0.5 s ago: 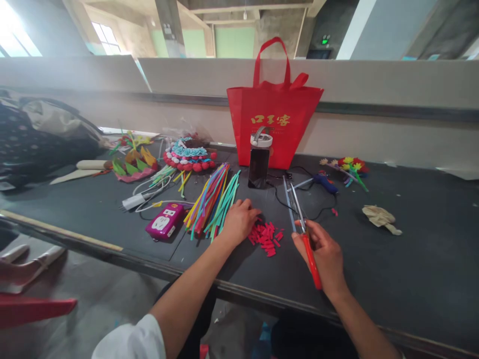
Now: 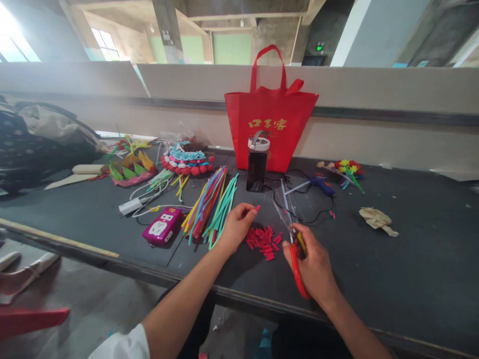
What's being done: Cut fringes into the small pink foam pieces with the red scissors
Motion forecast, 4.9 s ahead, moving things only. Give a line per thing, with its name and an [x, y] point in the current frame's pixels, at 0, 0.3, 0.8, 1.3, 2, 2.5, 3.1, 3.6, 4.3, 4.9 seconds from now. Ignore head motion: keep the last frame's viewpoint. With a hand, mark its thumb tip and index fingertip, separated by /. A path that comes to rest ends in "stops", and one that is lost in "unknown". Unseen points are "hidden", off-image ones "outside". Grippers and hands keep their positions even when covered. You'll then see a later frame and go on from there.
red and yellow scissors: [293, 239] [283, 242] [283, 243] [283, 244] [283, 244] [293, 240] [301, 229] [299, 227] [289, 242] [287, 240]
small pink foam piece: [257, 208] [271, 227] [271, 229] [271, 229] [270, 228] [271, 225] [280, 233] [284, 237] [268, 229] [270, 227]
left hand: [257, 211]/[258, 215] [274, 227]/[271, 234] [275, 230]/[272, 234] [276, 231]/[271, 234] [274, 230]/[271, 232] [274, 230]/[271, 230] [283, 237]/[280, 237] [285, 241]/[286, 239] [272, 227]/[269, 226] [274, 229]/[271, 231]
right hand: [286, 243]/[289, 228] [284, 249]/[282, 229] [284, 252]/[281, 231] [286, 253]/[282, 231] [287, 255]/[281, 232] [283, 244]/[285, 230] [286, 238]/[289, 223] [288, 241]/[285, 225] [294, 252]/[285, 229] [294, 250]/[285, 230]

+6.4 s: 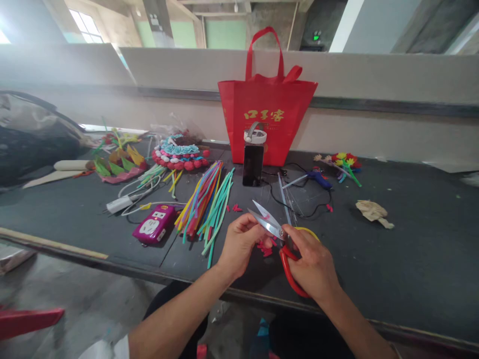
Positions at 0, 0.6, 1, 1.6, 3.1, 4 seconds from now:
red and yellow scissors: [284, 238] [301, 227] [298, 223] [295, 223] [284, 237] [285, 237]
small pink foam piece: [266, 221] [269, 222] [278, 232] [281, 234] [264, 227] [263, 227]
left hand: [269, 227]/[264, 228] [271, 225]/[269, 224] [280, 234]/[278, 232] [282, 236]/[281, 236] [269, 225]/[268, 225] [269, 226]/[267, 225]
right hand: [290, 247]/[281, 228] [284, 233]/[286, 217] [283, 234]/[284, 219] [284, 238]/[280, 223] [292, 247]/[282, 228] [291, 248]/[280, 229]

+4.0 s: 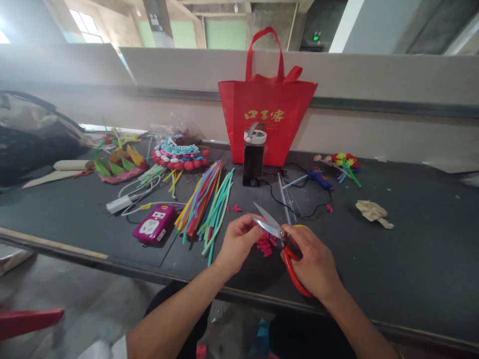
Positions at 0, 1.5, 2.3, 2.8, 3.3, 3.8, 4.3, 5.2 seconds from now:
red and yellow scissors: [284, 237] [299, 224] [299, 223] [296, 226] [282, 235] stops
small pink foam piece: [263, 227] [277, 232] [282, 232] [275, 231] [261, 224] [262, 225] [262, 224] [261, 221]
left hand: [269, 226]/[267, 225] [280, 234]/[278, 234] [282, 236]/[285, 234] [276, 231]/[274, 231] [265, 223]/[261, 225] stops
right hand: [291, 249]/[280, 229] [283, 234]/[286, 218] [285, 233]/[284, 218] [282, 236]/[282, 222] [288, 245]/[279, 225] [288, 248]/[280, 227] [289, 247]/[280, 227] [285, 248]/[278, 226]

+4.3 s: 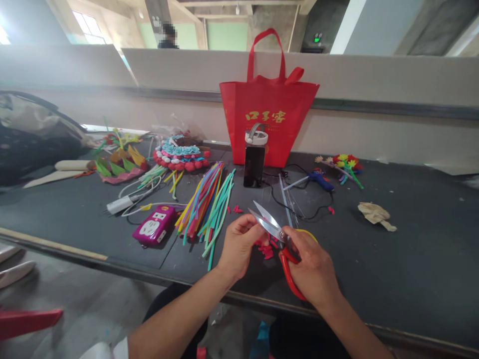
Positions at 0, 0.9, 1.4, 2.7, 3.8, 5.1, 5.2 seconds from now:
red and yellow scissors: [283, 240] [282, 240] [277, 240] [294, 238] [285, 230] [277, 245] [278, 244]
small pink foam piece: [264, 226] [263, 222] [261, 224] [263, 228] [266, 238] [254, 235] [256, 236]
left hand: [267, 226]/[263, 229] [266, 226]/[263, 228] [261, 222]/[260, 225] [264, 230]/[263, 230] [265, 245]/[269, 240] [259, 236]/[255, 229] [260, 236]/[257, 232]
right hand: [291, 249]/[281, 229] [287, 250]/[280, 228] [283, 247]/[275, 229] [280, 244]/[282, 229] [271, 241]/[268, 226] [283, 254]/[276, 234] [284, 254]/[278, 234]

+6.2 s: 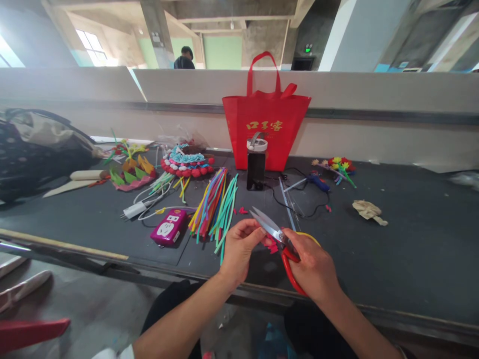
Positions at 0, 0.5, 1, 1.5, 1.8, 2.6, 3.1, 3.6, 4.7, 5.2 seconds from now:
red and yellow scissors: [284, 241] [283, 241] [283, 241] [282, 243] [281, 243] [295, 239] [297, 239] [306, 235] [288, 243] [285, 244]
small pink foam piece: [264, 229] [262, 230] [263, 230] [263, 231] [263, 231] [266, 227] [249, 216] hidden hidden hidden
left hand: [267, 229]/[263, 228] [266, 229]/[261, 229] [267, 230]/[262, 230] [266, 230]/[262, 230] [266, 230]/[262, 229] [267, 228]/[263, 225] [250, 219]/[252, 215] [244, 217]/[249, 217] [263, 223]/[260, 223] [268, 228]/[264, 228]
right hand: [292, 249]/[281, 231] [292, 250]/[282, 231] [292, 250]/[282, 233] [290, 253]/[281, 233] [291, 252]/[282, 233] [291, 243]/[289, 230] [292, 243]/[292, 230] [301, 240]/[301, 226] [291, 251]/[284, 232] [292, 253]/[283, 233]

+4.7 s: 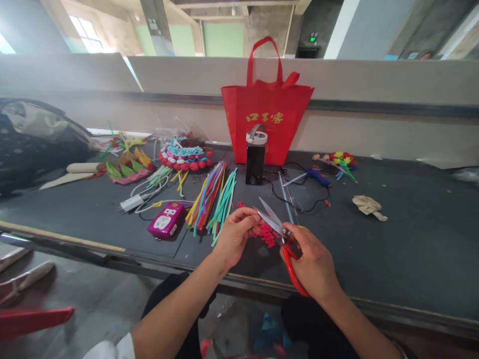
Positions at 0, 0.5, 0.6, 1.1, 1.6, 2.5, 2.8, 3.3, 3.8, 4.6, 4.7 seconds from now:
red and yellow scissors: [285, 237] [282, 238] [282, 238] [281, 239] [281, 239] [281, 243] [296, 236] [306, 227] [306, 226] [282, 237] [282, 237]
small pink foam piece: [259, 215] [261, 221] [260, 221] [261, 221] [261, 220] [260, 220] [254, 214] [242, 206] hidden hidden hidden
left hand: [260, 217]/[257, 218] [265, 222]/[261, 222] [264, 222]/[261, 222] [264, 222]/[261, 222] [264, 221]/[261, 222] [264, 223]/[261, 223] [256, 218]/[255, 218] [239, 210]/[245, 208] [253, 222]/[257, 227] [268, 221]/[264, 220] [269, 221]/[265, 221]
right hand: [288, 245]/[282, 226] [289, 248]/[281, 227] [289, 247]/[280, 227] [288, 248]/[279, 228] [287, 248]/[278, 230] [283, 248]/[275, 233] [288, 238]/[285, 229] [297, 232]/[295, 219] [297, 230]/[295, 219] [286, 247]/[279, 225] [287, 246]/[279, 226]

